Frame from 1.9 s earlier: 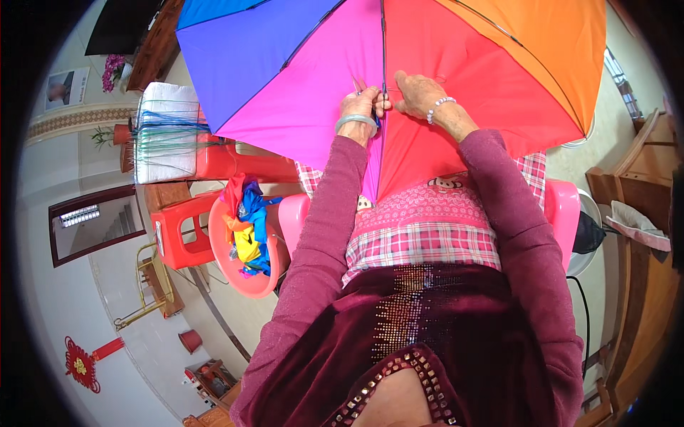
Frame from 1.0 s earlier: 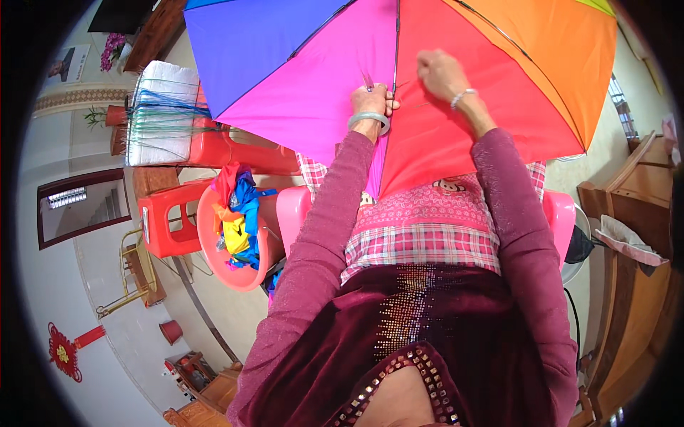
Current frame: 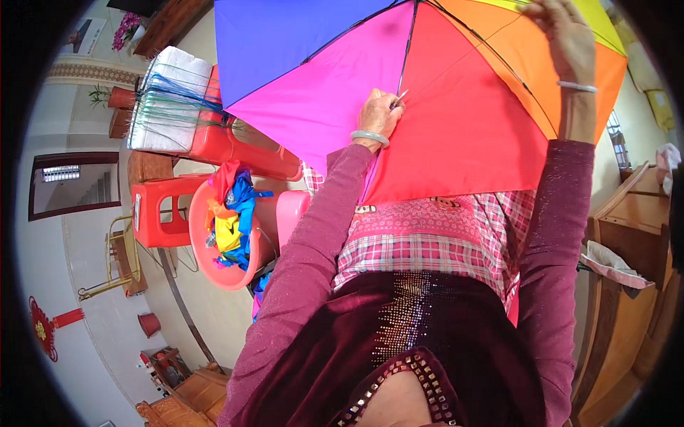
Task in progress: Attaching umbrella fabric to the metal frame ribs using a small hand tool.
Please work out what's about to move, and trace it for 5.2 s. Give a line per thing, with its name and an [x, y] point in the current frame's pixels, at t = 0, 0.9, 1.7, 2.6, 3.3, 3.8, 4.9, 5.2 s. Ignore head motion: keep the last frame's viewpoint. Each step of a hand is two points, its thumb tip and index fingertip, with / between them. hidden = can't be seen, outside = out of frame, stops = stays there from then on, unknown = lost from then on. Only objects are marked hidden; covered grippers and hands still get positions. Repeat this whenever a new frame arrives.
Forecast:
rainbow umbrella: [411, 59] [409, 59] [417, 60] [412, 61] [417, 66] [410, 72] [401, 71] [399, 73]
small thread snips: [397, 101] [373, 92] [401, 93] [365, 94] [393, 104] [384, 91] [372, 99] [380, 118]
needle with dark thread: [519, 11] [409, 76] [551, 51] [395, 90] [484, 22] [512, 42] [394, 99] [394, 103]
left hand: [399, 107]/[396, 99] [385, 93]/[383, 97] [404, 101]/[395, 99] [380, 90]/[379, 96] [405, 102]/[401, 102] [393, 99]/[392, 99] [377, 102]/[377, 104] [372, 119]/[368, 118]
right hand: outside [410, 88]/[410, 90] [563, 45]/[561, 45] [402, 94]/[397, 90] [512, 8]/[507, 2] [525, 34]/[520, 31] [396, 107]/[398, 101] [397, 106]/[402, 107]

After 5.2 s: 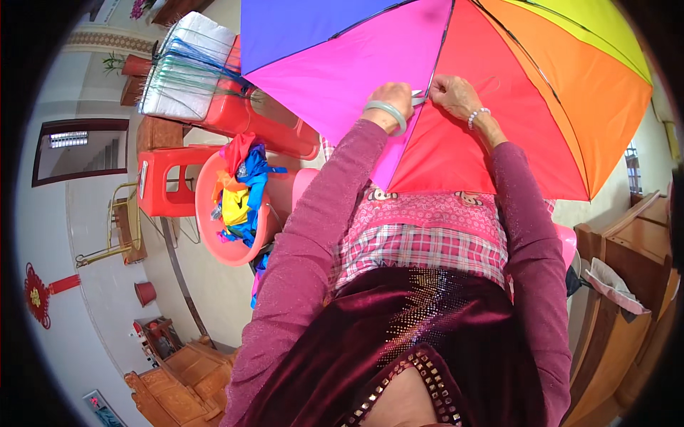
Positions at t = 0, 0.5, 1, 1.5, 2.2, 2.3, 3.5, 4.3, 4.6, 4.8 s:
rainbow umbrella: [440, 56] [459, 43] [469, 19] [462, 30] [452, 53] [452, 52] [470, 65] [484, 71] stops
small thread snips: [416, 99] [433, 87] [404, 60] [447, 51] [469, 70] [466, 70] [449, 81] [462, 83] stops
needle with dark thread: [432, 85] [443, 71] [536, 46] [551, 35] [514, 61] [512, 63] [478, 75] [486, 85] stops
left hand: [407, 99]/[402, 98] [431, 88]/[424, 91] [394, 72]/[390, 64] [452, 56]/[438, 54] [466, 81]/[455, 78] [462, 79]/[451, 77] [459, 89]/[460, 96] [475, 90]/[474, 94] stops
right hand: [435, 89]/[439, 91] [444, 80]/[448, 80] [540, 49]/[540, 52] [569, 40]/[569, 42] [518, 59]/[514, 59] [516, 59]/[512, 59] [488, 73]/[485, 74] [493, 93]/[489, 93] [488, 91]/[485, 89] [488, 92]/[487, 91]

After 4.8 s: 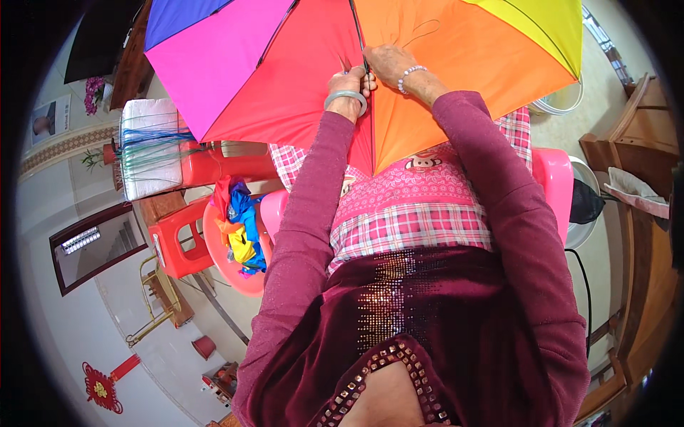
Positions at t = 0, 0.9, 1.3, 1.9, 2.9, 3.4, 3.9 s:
rainbow umbrella: [361, 45] [384, 39] [393, 36] [381, 33] [336, 42] stops
small thread snips: [345, 68] [370, 79] [379, 78] [370, 74] [325, 77] [322, 80] [321, 87]
needle with dark thread: [364, 56] [388, 60] [403, 57] [388, 53] [357, 54] [346, 66] [352, 73]
left hand: [361, 67]/[368, 72] [378, 63]/[381, 67] [382, 60]/[387, 64] [379, 58]/[384, 64] [340, 75]/[344, 79] [339, 75]/[344, 78] [333, 80]/[337, 84]
right hand: [374, 62]/[377, 61] [399, 72]/[408, 74] [410, 61]/[423, 72] [395, 57]/[394, 64] [359, 56]/[360, 55] [353, 69]/[358, 67] [358, 74]/[360, 65]

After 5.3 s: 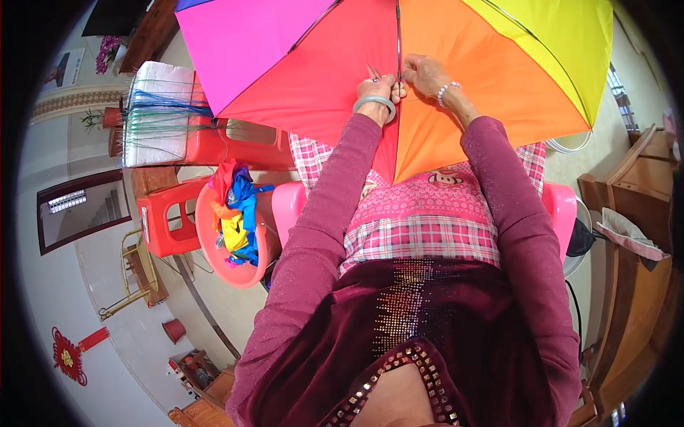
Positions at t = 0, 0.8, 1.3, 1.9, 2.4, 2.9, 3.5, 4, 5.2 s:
rainbow umbrella: [398, 51] [386, 46] [375, 52] [376, 54] [372, 53] [374, 46] [363, 49] [375, 46] [361, 61]
small thread snips: [375, 77] [366, 73] [337, 78] [348, 78] [363, 78] [332, 75] [339, 81] [362, 76] [354, 97]
needle with dark thread: [404, 73] outside [383, 75] [424, 24] [496, 8] [379, 68] [390, 16] outside [370, 86]
left hand: [392, 76]/[395, 80] [374, 86]/[368, 83] [358, 74]/[359, 75] [359, 79]/[361, 83] [367, 85]/[354, 84] [355, 70]/[357, 73] [349, 78]/[350, 85] [368, 80]/[362, 78] [340, 102]/[340, 101]
right hand: [409, 65]/[412, 68] outside [390, 73]/[387, 71] [425, 30]/[429, 28] [500, 0]/outside [385, 72]/[386, 71] outside outside [376, 83]/[378, 82]

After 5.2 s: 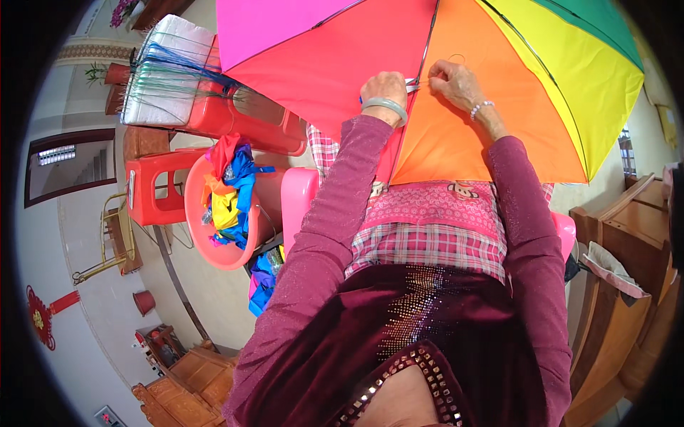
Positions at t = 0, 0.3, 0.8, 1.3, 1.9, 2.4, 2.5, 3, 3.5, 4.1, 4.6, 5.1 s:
rainbow umbrella: [427, 53] [428, 56] [451, 34] [451, 6] [453, 23] [450, 32] [445, 37] [460, 51] [476, 62] [475, 64] [478, 63] [495, 66]
small thread snips: [410, 85] [413, 87] [431, 76] [384, 44] [466, 65] [434, 60] [428, 61] [431, 72] [450, 69] [449, 70] [443, 69] [464, 81]
needle with dark thread: [429, 79] [424, 79] [440, 66] [587, 47] [518, 89] [530, 92] [549, 78] [474, 65] [475, 72] [470, 75] [483, 86] [499, 89]
left hand: [395, 86]/[394, 86] [399, 85]/[396, 88] [423, 77]/[418, 80] [377, 54]/[370, 48] [467, 75]/[446, 68] [425, 69]/[420, 73] [421, 72]/[416, 76] [440, 81]/[440, 86] [459, 78]/[459, 83] [463, 80]/[462, 83] [456, 74]/[460, 79] [475, 76]/[476, 81]
right hand: [437, 78]/[436, 78] [429, 79]/[431, 79] [444, 70]/[445, 72] [594, 48]/[593, 48] [527, 96]/[528, 98] [538, 96]/[537, 98] [553, 71]/[549, 72] [480, 57]/[477, 52] [481, 78]/[480, 76] [472, 77]/[473, 82] [494, 83]/[492, 90] [508, 91]/[505, 98]

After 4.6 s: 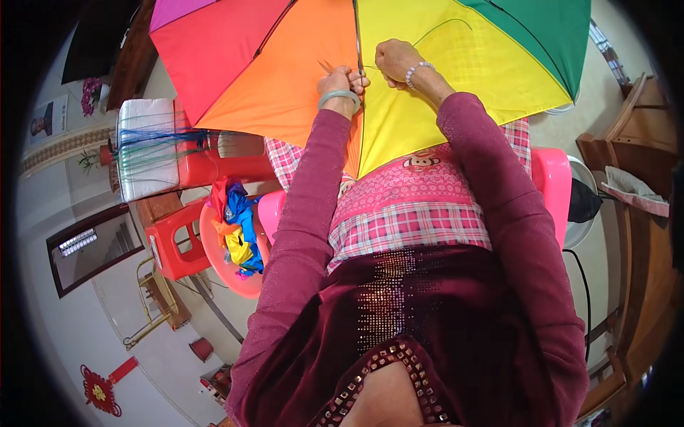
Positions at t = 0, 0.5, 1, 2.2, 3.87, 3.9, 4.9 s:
rainbow umbrella: [361, 45] [381, 37] [373, 35] [328, 46] [345, 41] [344, 41] [329, 43]
small thread snips: [329, 70] [355, 71] [346, 59] [307, 78] [317, 73] [317, 73] [303, 77]
needle with dark thread: [371, 66] [391, 59] [372, 50] [335, 72] [357, 68] [357, 68] [326, 49]
left hand: [344, 69]/[351, 71] [364, 60]/[369, 63] [363, 57]/[369, 62] [323, 78]/[324, 82] [333, 68]/[336, 73] [334, 68]/[336, 73] [318, 74]/[320, 78]
right hand: [381, 57]/[384, 64] [403, 55]/[404, 64] [379, 52]/[380, 54] [342, 72]/[345, 71] [363, 69]/[366, 61] [362, 68]/[366, 61] [334, 32]/[340, 38]

